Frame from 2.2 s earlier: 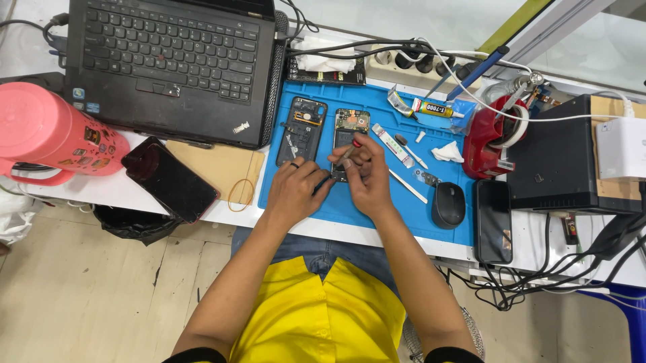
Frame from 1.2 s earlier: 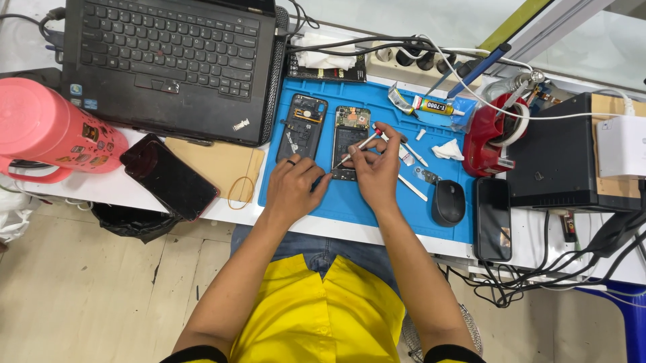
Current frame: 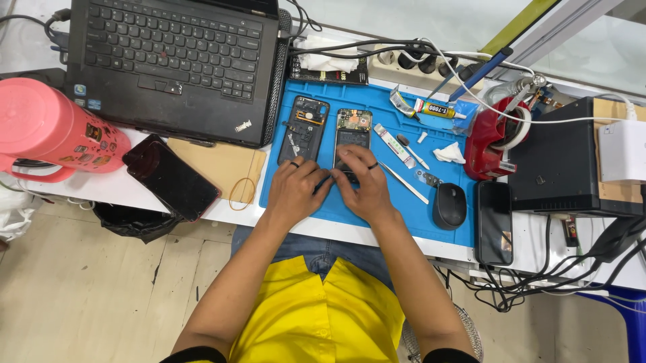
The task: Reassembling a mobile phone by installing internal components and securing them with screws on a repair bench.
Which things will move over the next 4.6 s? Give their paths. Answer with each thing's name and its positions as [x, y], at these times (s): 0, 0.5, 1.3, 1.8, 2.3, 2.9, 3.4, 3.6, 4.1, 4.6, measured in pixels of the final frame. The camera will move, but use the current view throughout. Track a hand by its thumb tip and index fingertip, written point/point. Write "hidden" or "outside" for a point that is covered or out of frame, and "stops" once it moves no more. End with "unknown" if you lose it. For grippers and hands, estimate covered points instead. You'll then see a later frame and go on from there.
silver precision screwdriver with red cap: hidden [359, 150] [358, 151] [395, 153] [365, 168] [357, 171] stops
left hand: [331, 178]/[328, 174] [332, 176]/[327, 174] [325, 169]/[326, 169] [310, 158]/[311, 154] [333, 180]/[335, 175] stops
right hand: [336, 168]/[340, 146] [356, 153]/[377, 126] [355, 152]/[381, 128] [394, 155]/[424, 134] [367, 171]/[384, 151] [361, 175]/[368, 154] [359, 175]/[361, 156] stops

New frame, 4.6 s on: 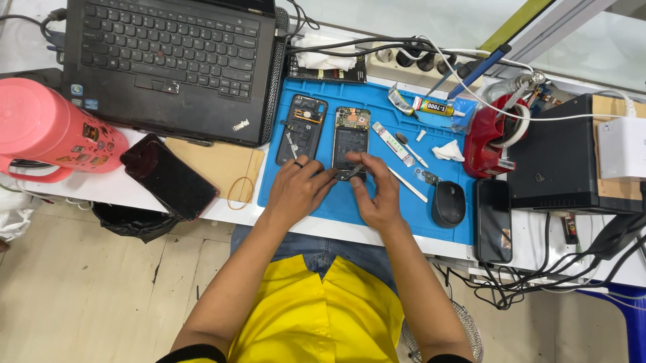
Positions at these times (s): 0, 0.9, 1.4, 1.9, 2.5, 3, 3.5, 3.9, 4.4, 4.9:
silver precision screwdriver with red cap: [355, 170] [355, 169] [370, 158] [371, 157] [367, 159] [389, 161] [374, 166] [367, 170] [363, 172] [363, 173]
left hand: [334, 178]/[335, 173] [334, 179]/[335, 174] [333, 179]/[334, 174] [335, 180]/[334, 173] [334, 180]/[331, 181] [316, 161]/[317, 157] [335, 181]/[336, 176] stops
right hand: [355, 175]/[361, 155] [350, 175]/[361, 152] [374, 159]/[394, 133] [373, 159]/[394, 133] [364, 158]/[391, 137] [384, 162]/[411, 142] [372, 169]/[390, 149] [365, 172]/[372, 156] [358, 174]/[371, 155] [368, 173]/[368, 159]

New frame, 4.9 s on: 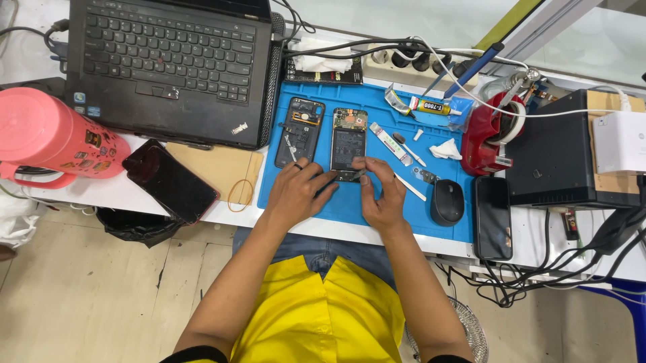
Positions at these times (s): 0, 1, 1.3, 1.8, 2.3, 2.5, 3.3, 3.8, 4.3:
silver precision screwdriver with red cap: [360, 172] [363, 170] [362, 168] [366, 165] [373, 162] [374, 162] [376, 161] [375, 160] [379, 154]
left hand: [336, 183]/[335, 176] [337, 184]/[335, 176] [337, 184]/[335, 176] [337, 184]/[336, 176] [336, 184]/[335, 176] [336, 184]/[335, 177] [336, 180]/[336, 174] [348, 177]/[350, 173] [303, 156]/[303, 154]
right hand: [366, 172]/[365, 158] [360, 172]/[373, 155] [361, 169]/[372, 151] [364, 171]/[377, 146] [377, 163]/[396, 135] [378, 164]/[397, 135] [380, 163]/[398, 136] [376, 161]/[399, 136] [381, 155]/[406, 133]

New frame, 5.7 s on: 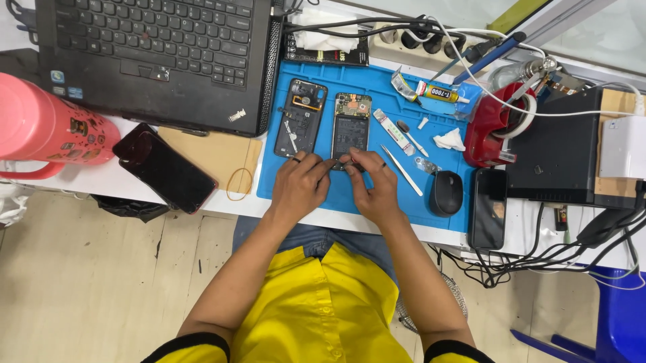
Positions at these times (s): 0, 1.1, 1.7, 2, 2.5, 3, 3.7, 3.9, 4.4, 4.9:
silver precision screwdriver with red cap: [346, 163] [346, 162] [349, 161] [357, 160] [370, 154] [372, 153] [376, 155] [371, 157] [357, 161] hidden
left hand: [327, 168]/[333, 165] [325, 168]/[333, 164] [325, 168]/[333, 164] [324, 168]/[333, 164] [325, 167]/[334, 163] [327, 168]/[335, 163] [315, 155]/[316, 153] [304, 150]/[305, 144] [328, 174]/[330, 171] [326, 176]/[328, 173]
right hand: [349, 166]/[350, 150] [349, 166]/[354, 147] [352, 165]/[354, 146] [359, 163]/[371, 141] [368, 158]/[394, 132] [368, 155]/[397, 132] [369, 160]/[402, 141] [363, 161]/[396, 143] [357, 164]/[379, 147] [335, 163]/[335, 146]

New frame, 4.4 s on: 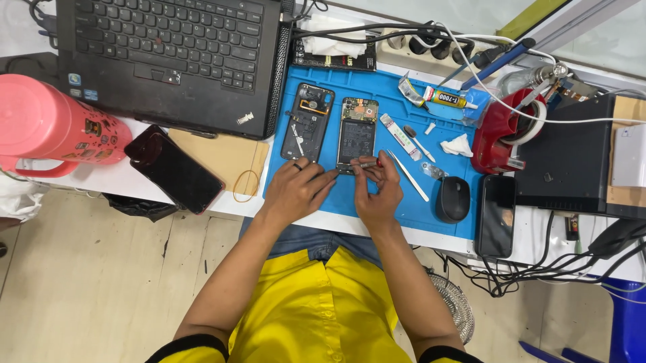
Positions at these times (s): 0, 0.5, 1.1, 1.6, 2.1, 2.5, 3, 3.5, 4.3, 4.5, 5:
silver precision screwdriver with red cap: [362, 165] hidden hidden [341, 167] [346, 165] [368, 151] [371, 152] [364, 161] [377, 164] [403, 162] [395, 170]
left hand: [334, 178]/[335, 176] [331, 181]/[333, 178] [331, 182]/[330, 181] [331, 181]/[332, 179] [332, 181]/[332, 180] [334, 179]/[334, 178] [332, 177]/[333, 172] [338, 178]/[338, 178] [341, 174]/[343, 171] [311, 154]/[313, 151] [326, 159]/[327, 157]
right hand: [362, 169]/[384, 152] [340, 168]/[341, 151] [332, 171]/[329, 149] [346, 167]/[335, 153] [348, 166]/[345, 148] [369, 155]/[390, 126] [370, 155]/[393, 128] [358, 164]/[387, 141] [370, 167]/[406, 149] [396, 163]/[433, 147] [394, 173]/[416, 156]

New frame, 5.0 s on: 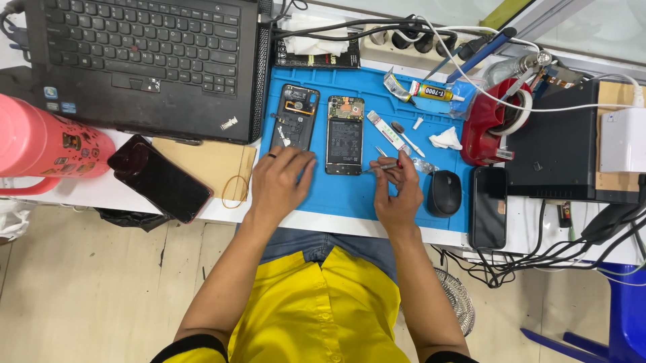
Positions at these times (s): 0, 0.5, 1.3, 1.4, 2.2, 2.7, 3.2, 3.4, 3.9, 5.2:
silver precision screwdriver with red cap: [385, 167] [374, 168] [378, 166] [373, 166] [375, 166] [401, 159] [391, 160] [385, 164] [380, 172] [386, 149]
left hand: [314, 160]/[314, 158] [338, 181]/[344, 174] [324, 167]/[325, 165] [323, 166]/[324, 163] [321, 167]/[325, 163] [322, 168]/[326, 163] [323, 168]/[327, 163] [337, 177]/[339, 167] [329, 177]/[333, 176] [336, 171]/[336, 146]
right hand: [383, 170]/[404, 152] [374, 172]/[380, 154] [375, 168]/[382, 146] [375, 171]/[376, 148] [377, 171]/[382, 145] [398, 164]/[430, 137] [391, 164]/[415, 140] [382, 164]/[412, 143] [372, 173]/[408, 154] [356, 162]/[361, 148]

